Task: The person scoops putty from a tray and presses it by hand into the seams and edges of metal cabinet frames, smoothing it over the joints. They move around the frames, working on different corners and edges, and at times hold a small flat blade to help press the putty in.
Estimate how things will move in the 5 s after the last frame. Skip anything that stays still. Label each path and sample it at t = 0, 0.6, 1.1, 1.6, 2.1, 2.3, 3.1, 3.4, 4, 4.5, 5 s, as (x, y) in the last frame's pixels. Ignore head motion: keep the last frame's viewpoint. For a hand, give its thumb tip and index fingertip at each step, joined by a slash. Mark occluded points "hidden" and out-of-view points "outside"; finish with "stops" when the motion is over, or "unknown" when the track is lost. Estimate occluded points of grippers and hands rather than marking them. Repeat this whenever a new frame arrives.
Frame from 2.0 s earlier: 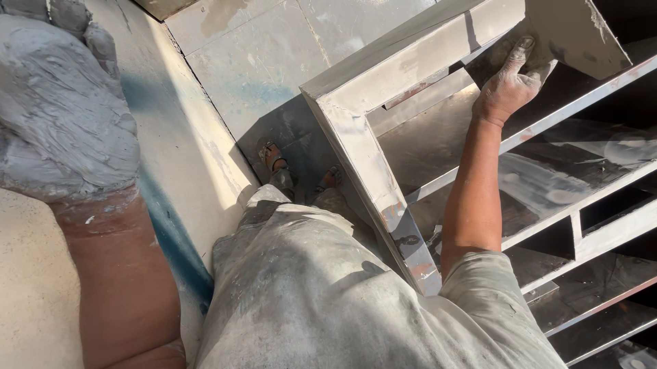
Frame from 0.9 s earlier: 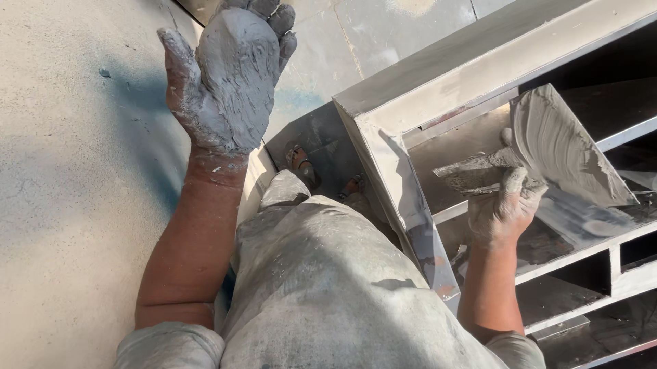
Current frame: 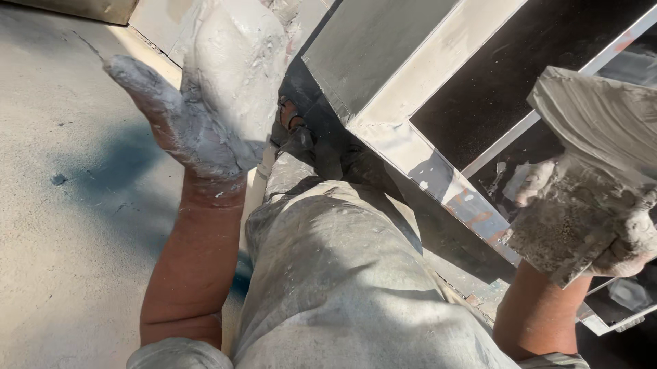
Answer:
flat metal putty blade: (595, 164) (398, 189) (410, 122) (433, 125) (435, 56) (477, 91) (418, 173) (503, 68) outside (298, 62) (515, 38)
lump of grey putty: (238, 67) (334, 24) (267, 98) (261, 103) (283, 99) (288, 95) outside (231, 24) (235, 75) outside (157, 38)
left hand: (147, 106)/(154, 30) (251, 17)/outside (179, 108)/(256, 45) (179, 111)/(251, 52) (192, 99)/(278, 32) (201, 89)/(294, 31) outside outside (147, 67)/(218, 38) outside (28, 47)/outside
right hand: (603, 195)/(578, 140) (457, 221)/(409, 184) (429, 181)/(414, 135) (439, 180)/(423, 132) (450, 133)/(442, 82) (474, 141)/(464, 89) (483, 212)/(418, 156) (497, 140)/(504, 75) outside (312, 108)/(304, 105) (515, 100)/(519, 44)

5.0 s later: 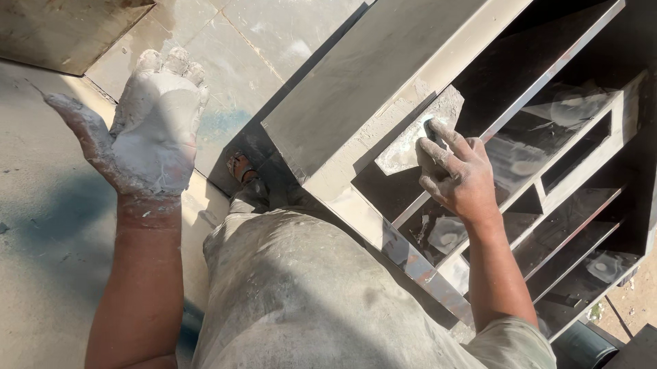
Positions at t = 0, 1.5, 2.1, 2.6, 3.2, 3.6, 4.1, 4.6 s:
flat metal putty blade: (422, 135) (479, 44) (517, 55) outside (503, 36) (367, 157) (333, 235) (330, 210)
lump of grey putty: (159, 113) (260, 122) (267, 119) (264, 112) (201, 42) (168, 28) (216, 50) (248, 67)
left hand: (60, 117)/(123, 70) (192, 86)/(267, 86) (206, 79)/(279, 82) (207, 70)/(278, 73) outside/(237, 10) outside outside/(277, 43) outside/(300, 69)
right hand: (426, 175)/(425, 139) (476, 90)/(477, 54) (525, 80)/(523, 47) (565, 34)/outside (501, 55)/(510, 36) (364, 185)/(378, 165) (297, 261)/(329, 235) (290, 233)/(323, 215)

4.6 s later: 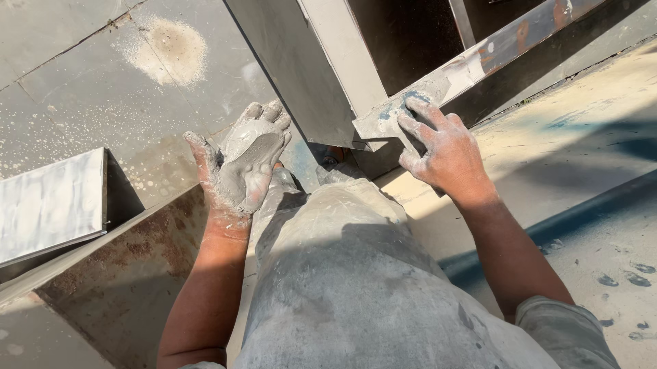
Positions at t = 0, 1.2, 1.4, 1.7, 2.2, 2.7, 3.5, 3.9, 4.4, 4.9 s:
flat metal putty blade: (402, 113) (450, 88) (470, 132) (473, 80) (530, 28) (388, 135) (497, 89) (431, 114) (371, 64) outside
lump of grey putty: (249, 156) (249, 122) (243, 111) (266, 74) (215, 19) outside (226, 100) (214, 123) (221, 93) (290, 241)
left hand: (183, 135)/(259, 105) (186, 85)/(263, 75) (172, 73)/(254, 62) (191, 24)/(278, 25) outside outside (150, 57)/(239, 46) (137, 106)/(212, 67) (184, 118)/(182, 73) (275, 289)/(258, 240)
right hand: (407, 160)/(404, 122) (447, 135)/(447, 98) (465, 167)/(465, 132) (468, 126)/(471, 91) (517, 52)/(530, 56) (389, 154)/(386, 163) (500, 84)/(495, 80) (414, 134)/(426, 120) (380, 89)/(363, 74) outside

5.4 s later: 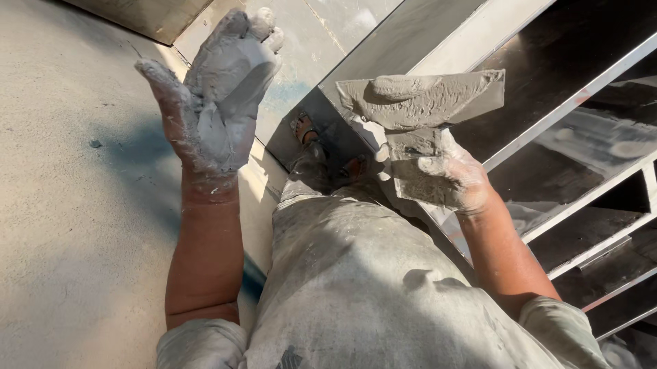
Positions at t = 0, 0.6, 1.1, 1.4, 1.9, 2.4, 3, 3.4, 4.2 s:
flat metal putty blade: (421, 118) (469, 153) (426, 67) (386, 102) (336, 179) (397, 109) (410, 97) (438, 72) (445, 103)
lump of grey putty: (232, 82) (464, 143) (395, 53) (350, 85) (302, 76) (265, 118) (277, 116) (270, 127) (264, 122)
left hand: (153, 81)/(236, 35) (483, 3)/outside (422, 87)/(450, 27) (361, 104)/(386, 36) (245, 101)/(267, 38) (207, 131)/(250, 77) (223, 129)/(265, 88) (216, 137)/(259, 94) (210, 129)/(256, 81)
right hand: (425, 163)/(401, 133) (495, 214)/(479, 134) (467, 88)/(471, 42) (417, 152)/(403, 129) (377, 224)/(351, 183) (412, 165)/(395, 125) (429, 167)/(413, 124) (449, 139)/(439, 97) (454, 155)/(445, 120)

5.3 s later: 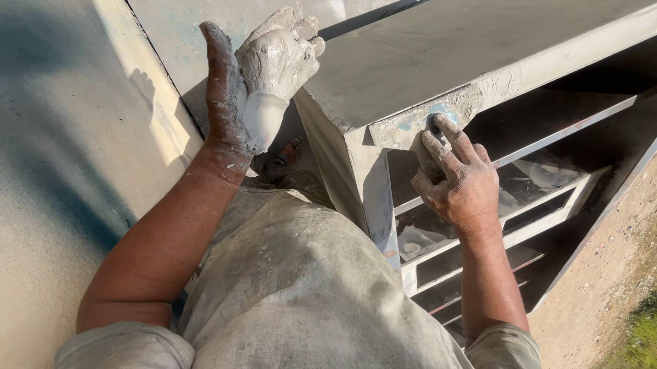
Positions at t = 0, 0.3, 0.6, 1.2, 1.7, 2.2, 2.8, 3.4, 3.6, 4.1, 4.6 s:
flat metal putty blade: (428, 123) (428, 149) (473, 141) (467, 119) (513, 92) (478, 139) (500, 96) (608, 45) (566, 62) (371, 163) (538, 189)
lump of grey putty: (273, 70) (274, 68) (284, 62) (275, 71) (299, 62) (296, 53) (320, 47) (341, 13) outside outside outside
left hand: (205, 39)/(276, 19) (211, 40)/(270, 22) (220, 31)/(283, 10) (210, 37)/(269, 27) (236, 14)/(311, 15) outside/(311, 6) outside outside outside outside outside
right hand: (418, 179)/(423, 134) (422, 201)/(425, 159) (457, 193)/(465, 149) (464, 177)/(466, 136) (508, 146)/(514, 102) (461, 185)/(472, 145) (466, 149)/(489, 113) (584, 64)/(601, 51) (547, 87)/(556, 80) (356, 188)/(373, 177) (504, 187)/(512, 181)

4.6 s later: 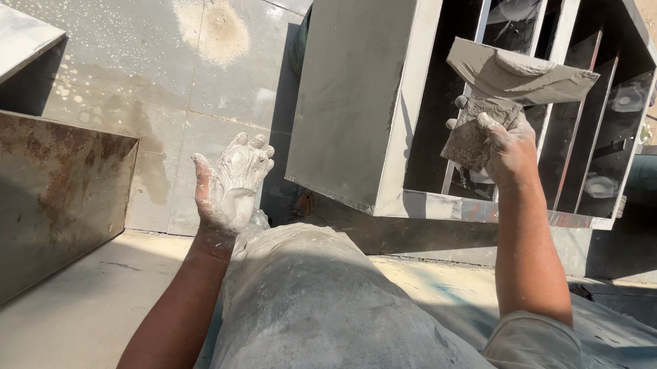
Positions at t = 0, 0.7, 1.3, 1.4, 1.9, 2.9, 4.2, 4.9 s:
flat metal putty blade: (503, 92) (398, 214) (499, 138) (486, 100) (503, 170) (474, 273) (375, 223) (388, 216)
lump of grey putty: (241, 172) (270, 176) (241, 178) (240, 187) (237, 160) (271, 138) (343, 84) (305, 86)
left hand: (193, 157)/(246, 134) (232, 158)/(273, 136) (205, 160)/(236, 143) (202, 172)/(232, 154) (199, 136)/(238, 129) (256, 95)/(289, 114) (339, 26)/(363, 71) (302, 35)/(324, 74)
right hand: (481, 117)/(482, 103) (404, 237)/(400, 219) (461, 148)/(470, 126) (461, 101)/(464, 90) (473, 176)/(483, 165) (451, 290)/(463, 263) (353, 259)/(373, 235) (373, 250)/(387, 222)

